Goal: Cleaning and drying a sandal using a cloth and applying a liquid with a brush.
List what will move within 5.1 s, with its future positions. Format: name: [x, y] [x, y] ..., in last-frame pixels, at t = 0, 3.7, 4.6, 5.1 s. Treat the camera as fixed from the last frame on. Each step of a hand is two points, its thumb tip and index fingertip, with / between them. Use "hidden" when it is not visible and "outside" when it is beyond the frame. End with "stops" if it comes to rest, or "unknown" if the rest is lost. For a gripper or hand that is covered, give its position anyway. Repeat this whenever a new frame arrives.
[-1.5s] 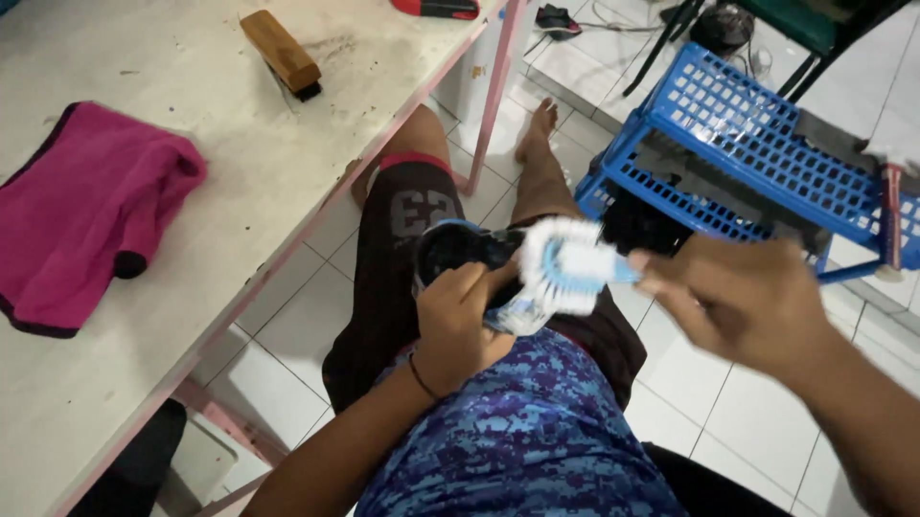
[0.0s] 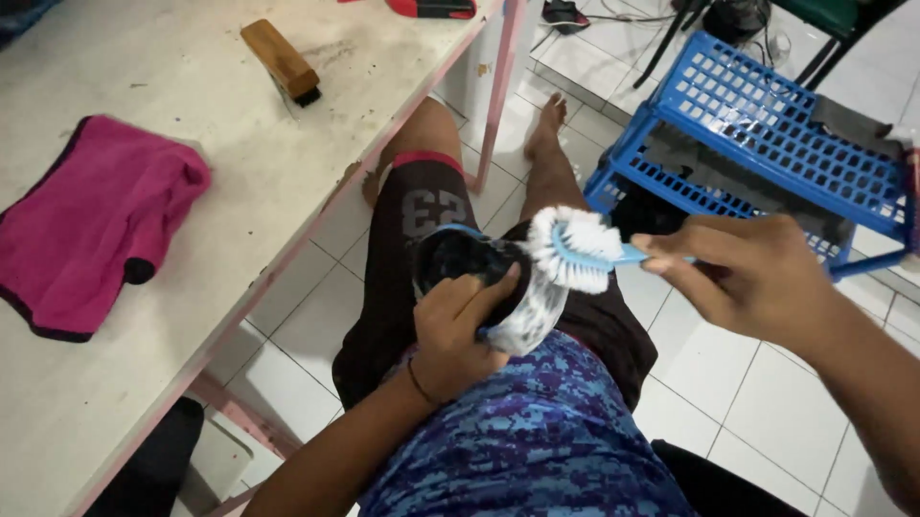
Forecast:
black and blue camouflage sandal: [489, 284] [397, 334] [395, 333] [390, 328]
light blue brush with white bristles: [604, 253] outside outside outside
left hand: [498, 311]/[518, 270] [408, 374]/[414, 335] [407, 374]/[412, 341] [394, 366]/[407, 331]
right hand: [657, 280]/[651, 281] outside outside unknown

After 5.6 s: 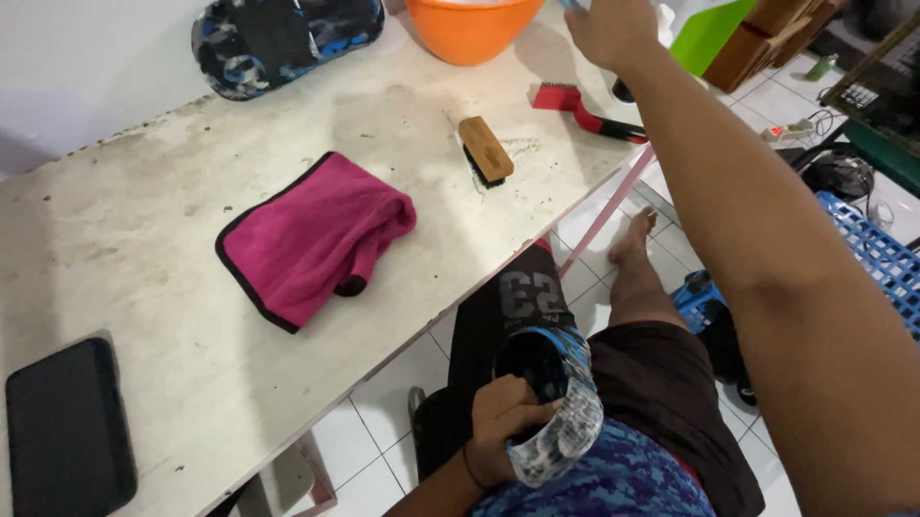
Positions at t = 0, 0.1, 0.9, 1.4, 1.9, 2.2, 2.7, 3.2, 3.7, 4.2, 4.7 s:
black and blue camouflage sandal: [553, 398] [554, 397] [560, 398] [550, 397] [538, 388] [537, 322] [632, 359] [606, 315] [657, 343] [640, 317] [645, 328]
light blue brush with white bristles: [575, 4] [567, 14] [564, 24] [582, 67] stops
pink cloth with black trim: [316, 237] [316, 237] [316, 237] [316, 237] [514, 134] [796, 252] [727, 337] [725, 370] [708, 328] [740, 336] [702, 332]
left hand: [560, 428]/[565, 404] [561, 433]/[566, 403] [571, 441]/[569, 413] [545, 415]/[565, 411] [559, 424]/[524, 437] [556, 342]/[533, 315] [687, 385]/[662, 334] [655, 360]/[627, 358] [683, 337]/[655, 350] [675, 347]/[652, 341] [679, 349]/[647, 341]
right hand: [569, 5]/outside [569, 32]/[577, 17] [563, 63]/[579, 49] [372, 242]/[322, 176] [500, 221]/[547, 120] [875, 259]/[857, 206] outside [708, 382]/[691, 353] [672, 321]/[700, 331] [697, 342]/[691, 313] [674, 311]/[679, 311]

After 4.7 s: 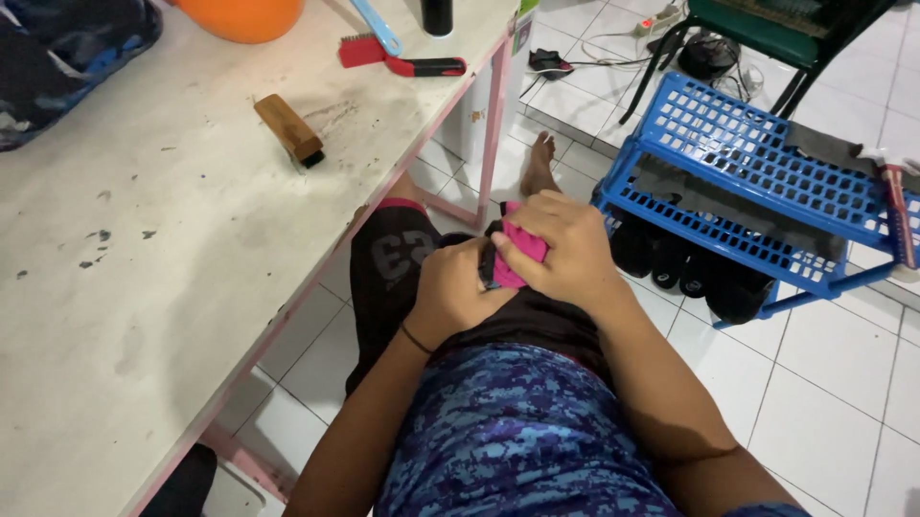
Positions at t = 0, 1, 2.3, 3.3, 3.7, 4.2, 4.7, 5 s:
black and blue camouflage sandal: [486, 261] [495, 264] [419, 290] [412, 325] [439, 329] [441, 337] stops
pink cloth with black trim: [517, 251] [535, 236] [435, 368] [76, 168] [108, 244] stops
left hand: [519, 272]/[492, 273] [521, 282]/[496, 259] [452, 341]/[438, 353] [433, 357]/[415, 357] [461, 366]/[457, 338] [453, 391]/[464, 341] [454, 364]/[451, 340] [440, 401]/[458, 346]
right hand: [492, 239]/[501, 237] [536, 210]/[538, 251] [445, 404]/[403, 363] [202, 129]/[192, 92] [468, 354]/[454, 339] [462, 352]/[469, 362] [486, 340]/[494, 347] [502, 312]/[510, 321]

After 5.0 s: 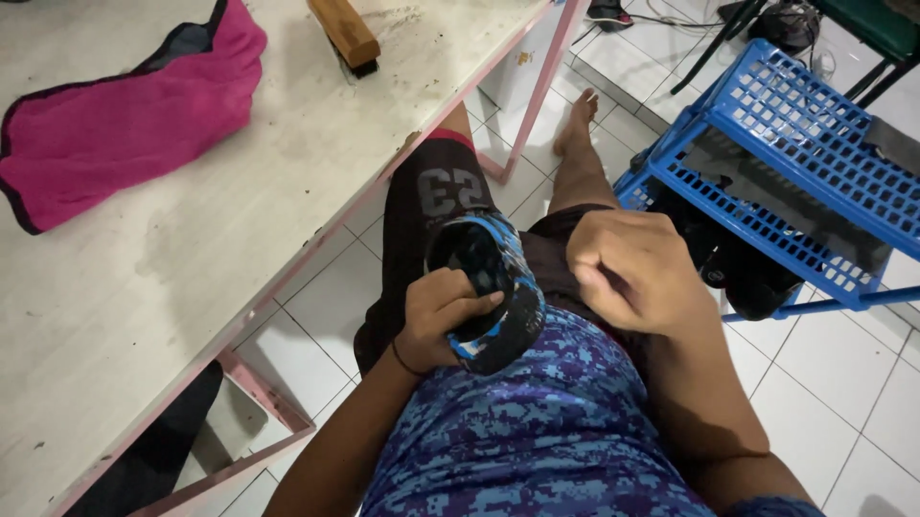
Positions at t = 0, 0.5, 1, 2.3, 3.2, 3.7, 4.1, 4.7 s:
black and blue camouflage sandal: [489, 287] [488, 287] [493, 285] [531, 242] [521, 245] [523, 254] stops
left hand: [483, 354]/[504, 299] [503, 319]/[507, 301] [503, 329]/[514, 298] [552, 260]/[534, 257] [542, 262]/[531, 258] [535, 270]/[540, 261] [533, 278]/[540, 256] [543, 286]/[540, 260]
right hand: [578, 270]/[577, 281] [539, 296]/[531, 305] [552, 294]/[540, 297] [597, 240]/[596, 240] [609, 233]/[601, 238] [587, 281]/[580, 265] [573, 269]/[581, 268] [583, 265]/[585, 273]

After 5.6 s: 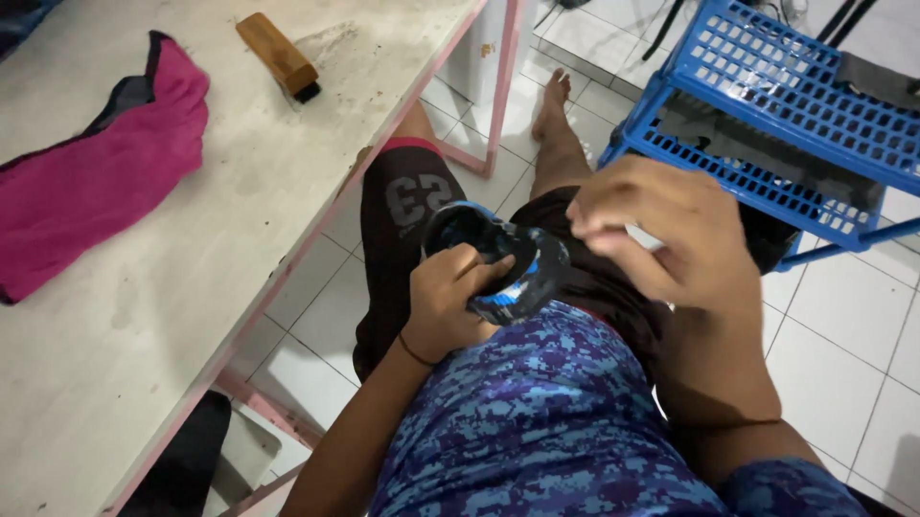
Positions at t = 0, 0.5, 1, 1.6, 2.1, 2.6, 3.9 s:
black and blue camouflage sandal: [500, 258] [486, 258] [486, 257] [478, 251] [480, 240] [476, 238] [389, 243]
left hand: [495, 282]/[514, 258] [504, 280]/[501, 280] [502, 273]/[507, 269] [502, 287]/[492, 272] [513, 253]/[488, 261] [508, 251]/[493, 250] [381, 276]/[317, 230]
right hand: [591, 237]/[580, 235] [533, 301]/[519, 282] [552, 289]/[538, 283] [520, 260]/[525, 257] [547, 204]/[546, 229] [582, 177]/[565, 199] [473, 285]/[459, 173]

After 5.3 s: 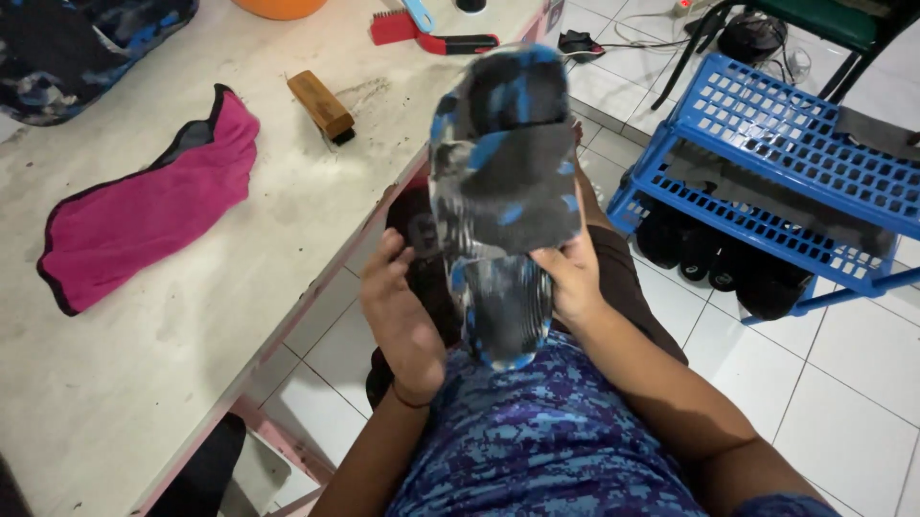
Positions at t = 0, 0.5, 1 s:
black and blue camouflage sandal: [503, 201] [530, 186] [473, 234]
left hand: [416, 326]/[402, 268] [427, 408]/[438, 366] [485, 311]/[392, 203]
right hand: [532, 246]/[569, 174] [549, 252]/[613, 174] [516, 267]/[547, 187]

